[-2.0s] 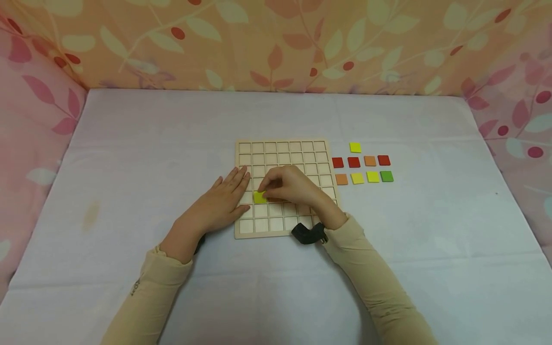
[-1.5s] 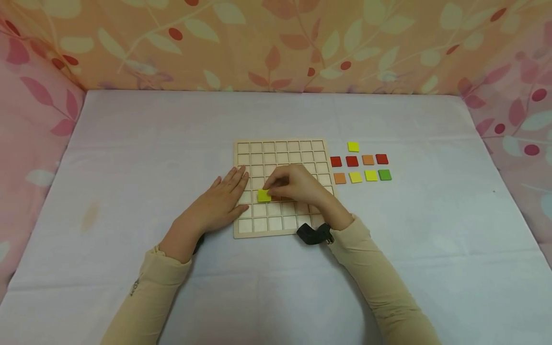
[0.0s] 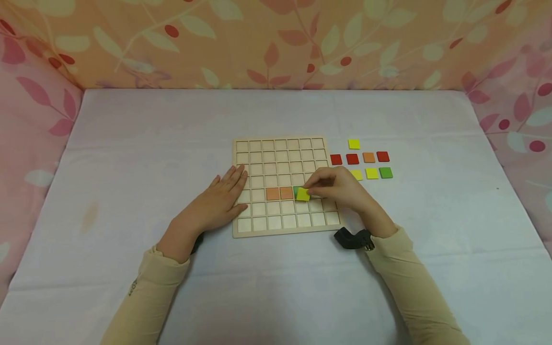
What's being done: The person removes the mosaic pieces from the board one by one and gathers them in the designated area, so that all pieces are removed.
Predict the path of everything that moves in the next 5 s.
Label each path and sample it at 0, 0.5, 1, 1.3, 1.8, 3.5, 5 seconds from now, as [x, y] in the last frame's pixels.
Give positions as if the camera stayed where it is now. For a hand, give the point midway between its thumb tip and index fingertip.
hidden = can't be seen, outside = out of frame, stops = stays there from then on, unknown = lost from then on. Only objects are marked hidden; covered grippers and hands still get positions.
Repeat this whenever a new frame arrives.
yellow square tile: [303, 195] [311, 196] [320, 196] [325, 197] [332, 194] [345, 194] [345, 193]
right hand: [305, 192] [314, 192] [323, 193] [328, 193] [335, 190] [347, 190] [348, 190]

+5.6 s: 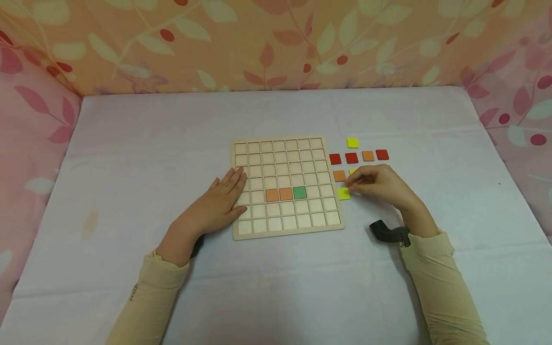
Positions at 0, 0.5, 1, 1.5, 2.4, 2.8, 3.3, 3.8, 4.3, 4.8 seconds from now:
right hand: [347, 188] [344, 188] [335, 187] [328, 187] [312, 187] [302, 187] [289, 187] [278, 189] [274, 190] [272, 193]

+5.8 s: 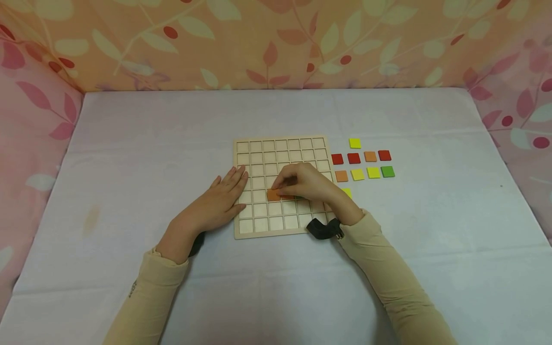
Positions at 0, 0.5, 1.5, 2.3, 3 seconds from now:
orange square tile: [273, 196] [275, 193] [284, 192] [303, 192] [320, 190]
right hand: [274, 192] [277, 189] [285, 188] [305, 188] [323, 186]

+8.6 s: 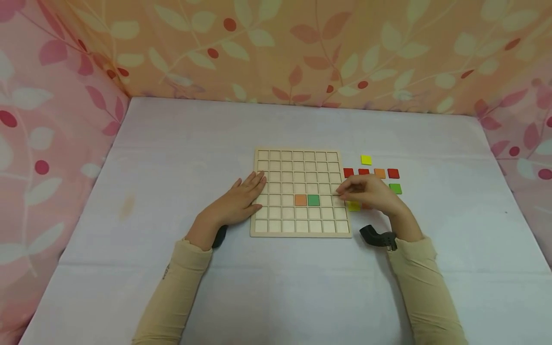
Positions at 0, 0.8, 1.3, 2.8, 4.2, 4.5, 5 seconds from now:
right hand: [338, 197] [316, 194] [305, 195] [301, 198] [306, 192] stops

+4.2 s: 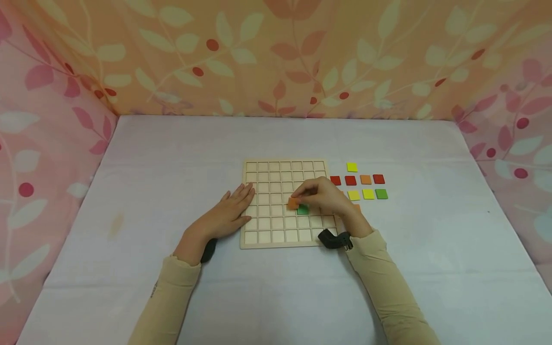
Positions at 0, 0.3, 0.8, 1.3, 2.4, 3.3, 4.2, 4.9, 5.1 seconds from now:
orange square tile: [293, 203] [294, 203] [296, 202] [300, 205] [314, 205] [324, 207] [337, 205] [350, 202] [353, 203]
right hand: [293, 200] [294, 199] [297, 199] [300, 201] [315, 201] [325, 205] [338, 201] [352, 199] [355, 199]

